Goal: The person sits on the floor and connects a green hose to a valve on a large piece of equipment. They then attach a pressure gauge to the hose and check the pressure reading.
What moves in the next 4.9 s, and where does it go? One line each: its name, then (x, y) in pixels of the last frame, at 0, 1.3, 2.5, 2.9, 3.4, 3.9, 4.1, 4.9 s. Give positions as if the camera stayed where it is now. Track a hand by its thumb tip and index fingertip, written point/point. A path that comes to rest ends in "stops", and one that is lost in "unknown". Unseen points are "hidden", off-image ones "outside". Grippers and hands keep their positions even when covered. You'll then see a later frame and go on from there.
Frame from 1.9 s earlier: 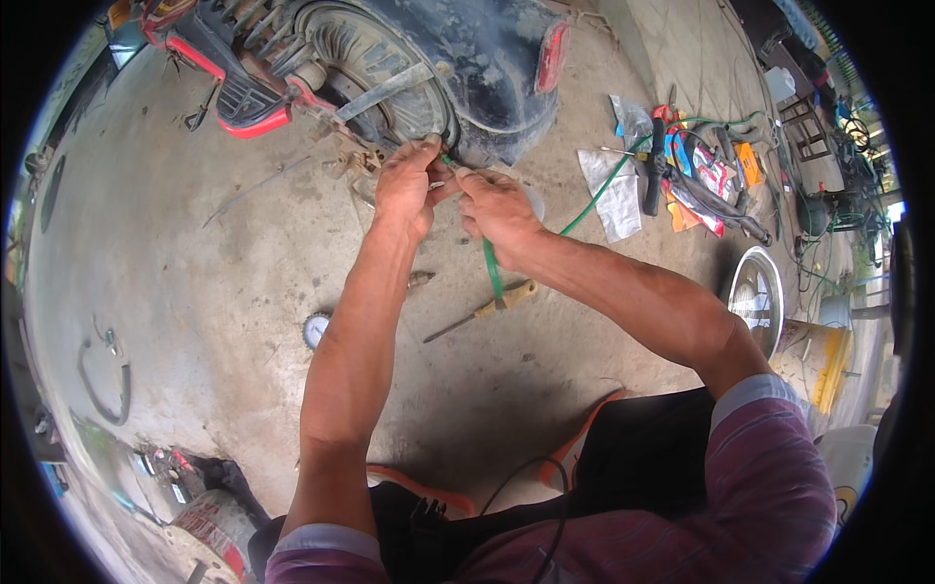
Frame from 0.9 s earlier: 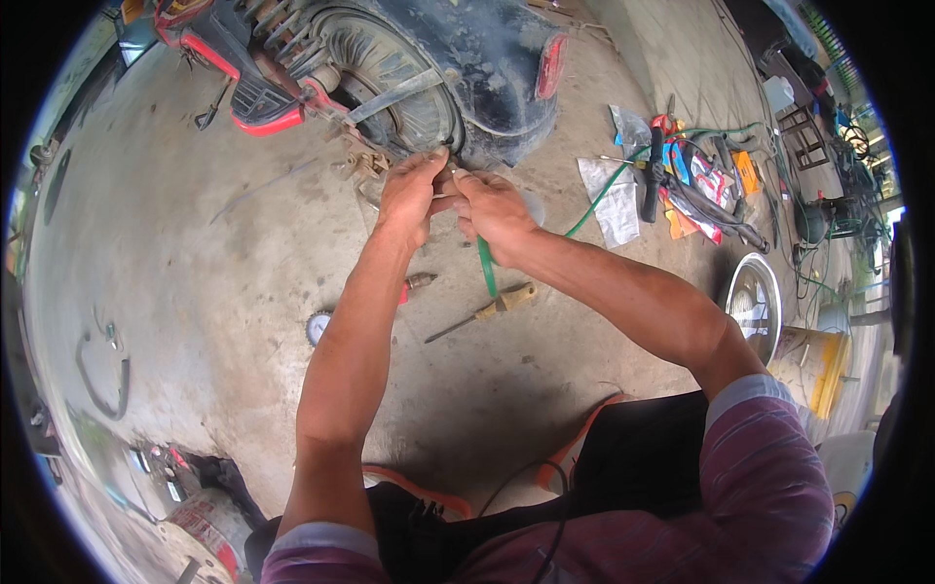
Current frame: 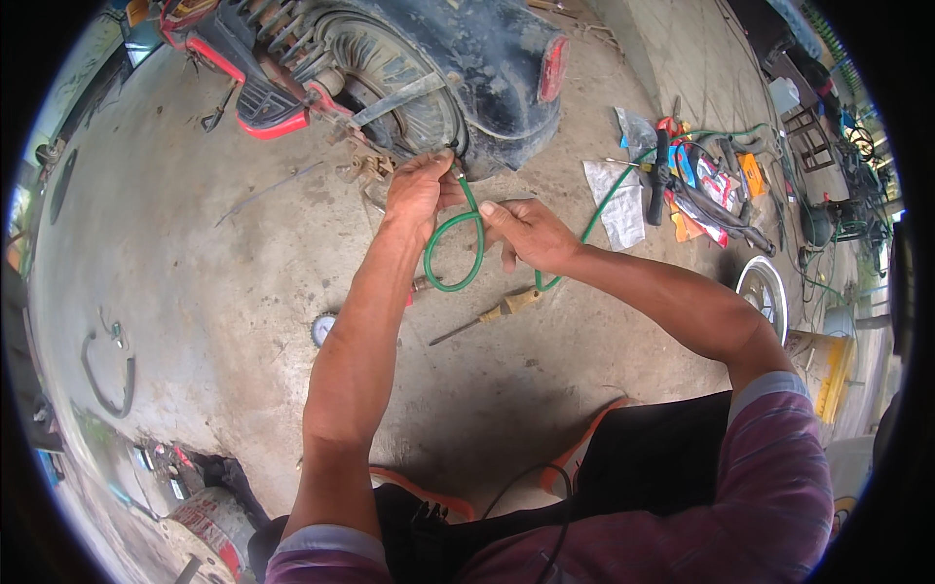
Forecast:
green air hose: (476, 263) (533, 265) (475, 279) (493, 282) (523, 277) (528, 281) (519, 276) (512, 280)
left hand: (447, 148)/(452, 163) (447, 150)/(451, 163) (443, 147)/(446, 164) (449, 161)/(455, 174) (462, 208)/(481, 216) (496, 193)/(500, 195) (461, 187)/(469, 194) (449, 148)/(454, 159)
right hand: (484, 204)/(480, 231) (497, 196)/(502, 198) (466, 171)/(456, 183) (468, 182)/(460, 192) (480, 184)/(475, 187) (483, 197)/(475, 193) (475, 199)/(471, 196) (471, 199)/(470, 203)

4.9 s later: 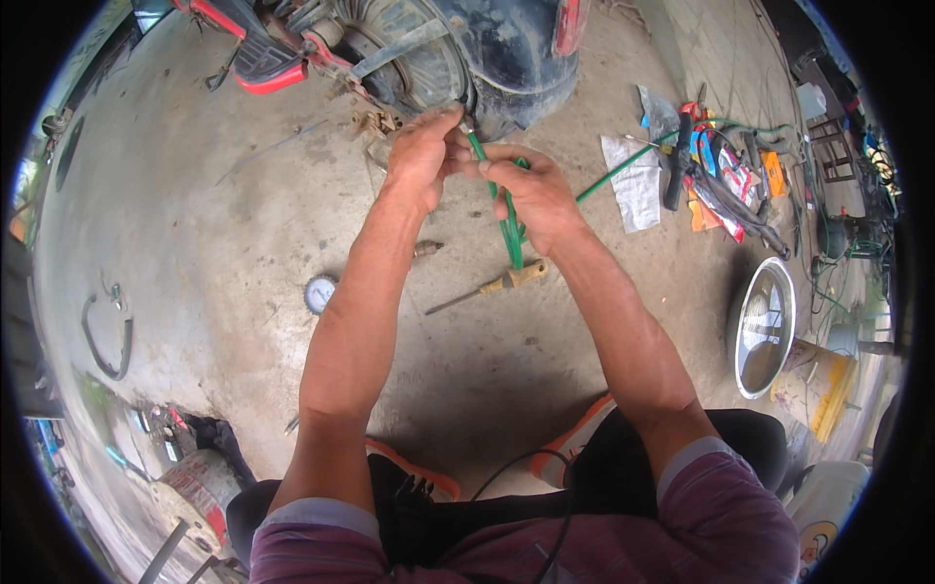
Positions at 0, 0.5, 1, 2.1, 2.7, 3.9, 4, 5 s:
green air hose: (516, 251) (516, 247) (506, 253) (492, 333) (489, 336) stops
right hand: (476, 161)/(475, 166) (481, 155)/(482, 160) (486, 163)/(497, 151) (545, 62)/(517, 47) (617, 121)/(591, 114) (484, 126)/(494, 111) (487, 125)/(496, 113) (490, 130)/(499, 77)

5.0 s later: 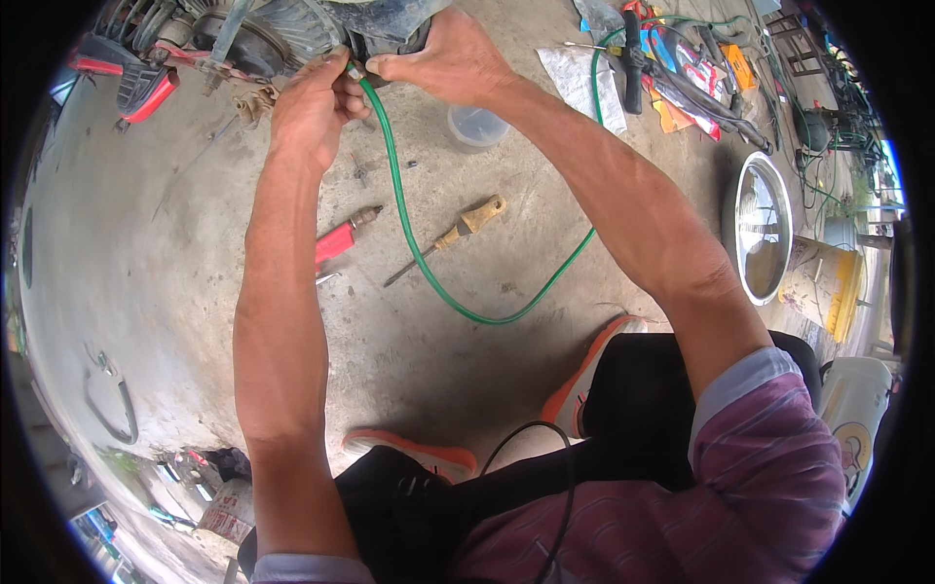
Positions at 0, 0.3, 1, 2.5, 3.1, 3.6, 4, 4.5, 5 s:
green air hose: (453, 304) (455, 293) (542, 263) (466, 130) (475, 148) (487, 133) (483, 141) (470, 133) (471, 155)
left hand: (342, 50)/(353, 64) (341, 49)/(355, 57) (349, 49)/(358, 63) (292, 116)/(300, 118) (315, 169)/(308, 159) (315, 162)/(311, 145) (328, 133)/(321, 116) (329, 89)/(331, 81) (361, 100)/(361, 106)
right hand: (387, 65)/(390, 8) (373, 76)/(412, 19) (596, 290)/(591, 278) (443, 37)/(444, 70) (473, 70)/(471, 92) (472, 70)/(471, 90) (467, 72)/(471, 96) (438, 20)/(434, 68) (443, 47)/(456, 63)

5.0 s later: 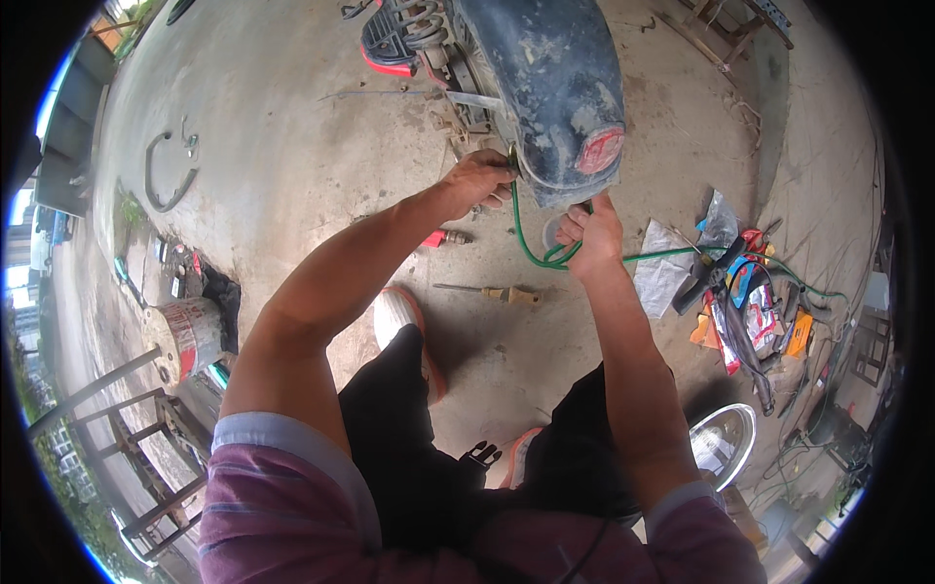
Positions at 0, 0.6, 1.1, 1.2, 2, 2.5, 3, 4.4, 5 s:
left hand: (516, 173)/(514, 172) (523, 178)/(521, 185) (518, 166)/(516, 176) (517, 161)/(515, 175) (522, 166)/(519, 171) (523, 179)/(521, 189) (524, 188)/(517, 201) (517, 170)/(516, 173) (518, 173)/(517, 173)

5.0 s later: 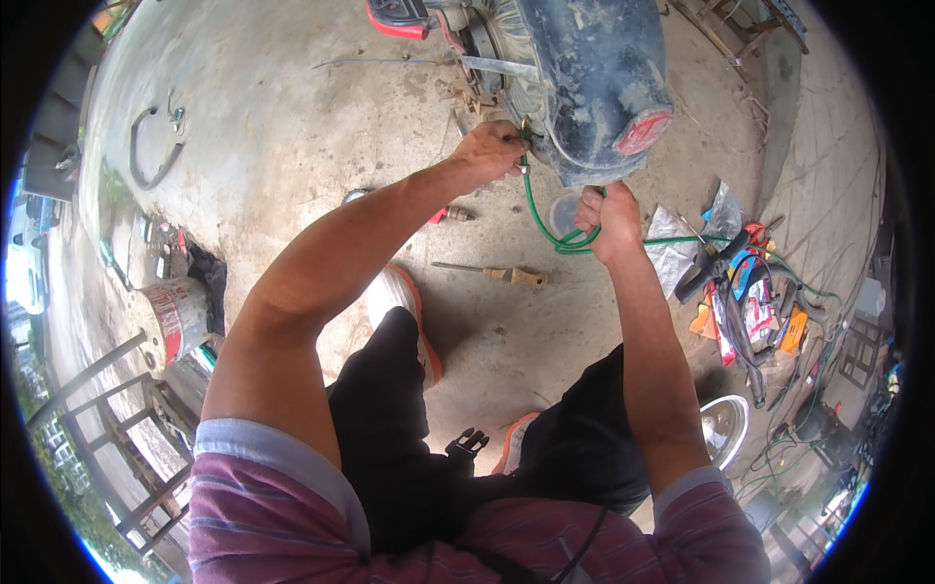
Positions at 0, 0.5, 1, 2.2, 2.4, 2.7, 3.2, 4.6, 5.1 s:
green air hose: (561, 244) (561, 244) (568, 243) (562, 244) (566, 245) (564, 244) (559, 244) (498, 342) (503, 338)
left hand: (525, 149)/(523, 149) (527, 147)/(523, 144) (529, 136)/(522, 123) (524, 132)/(520, 124) (527, 134)/(523, 125) (525, 134)/(521, 126) (519, 137)/(520, 130) (523, 127)/(524, 134) (528, 126)/(527, 134)
right hand: (602, 163)/(598, 187) (603, 168)/(602, 189) (609, 172)/(601, 185) (604, 172)/(601, 192) (605, 172)/(604, 192) (603, 172)/(602, 191) (603, 164)/(599, 191) (581, 187)/(573, 192) (519, 206)/(523, 200)

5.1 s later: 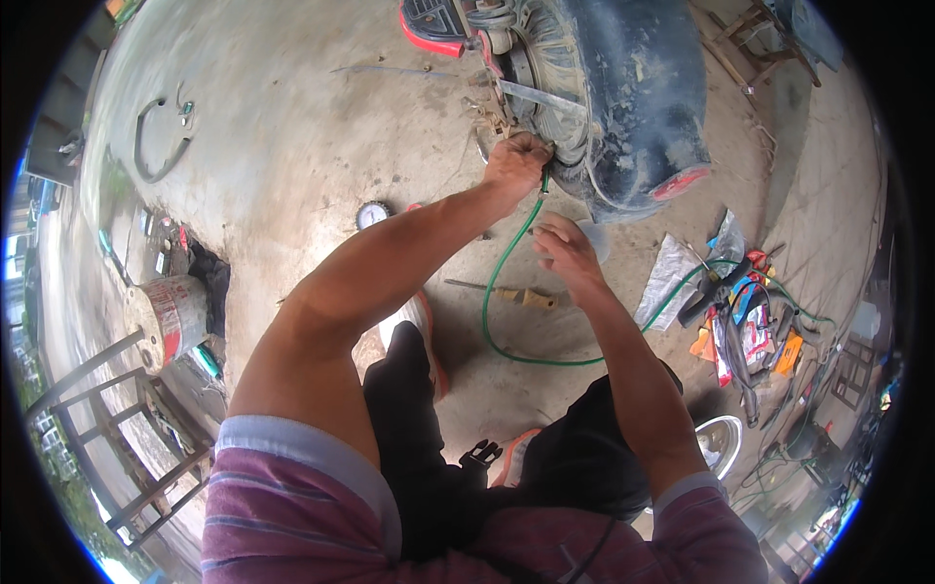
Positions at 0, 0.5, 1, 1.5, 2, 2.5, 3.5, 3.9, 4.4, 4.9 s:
green air hose: (514, 358) (502, 348) (537, 353) (626, 287) (686, 215) (696, 197) (577, 273) (569, 271) stops
right hand: (537, 230)/(540, 223) (516, 233)/(518, 223) (524, 307)/(518, 305) (639, 305)/(646, 313) (718, 255)/(707, 242) (729, 221)/(720, 242) (637, 208)/(629, 222) (621, 210)/(611, 223) (617, 205)/(617, 225) (622, 212)/(615, 229)

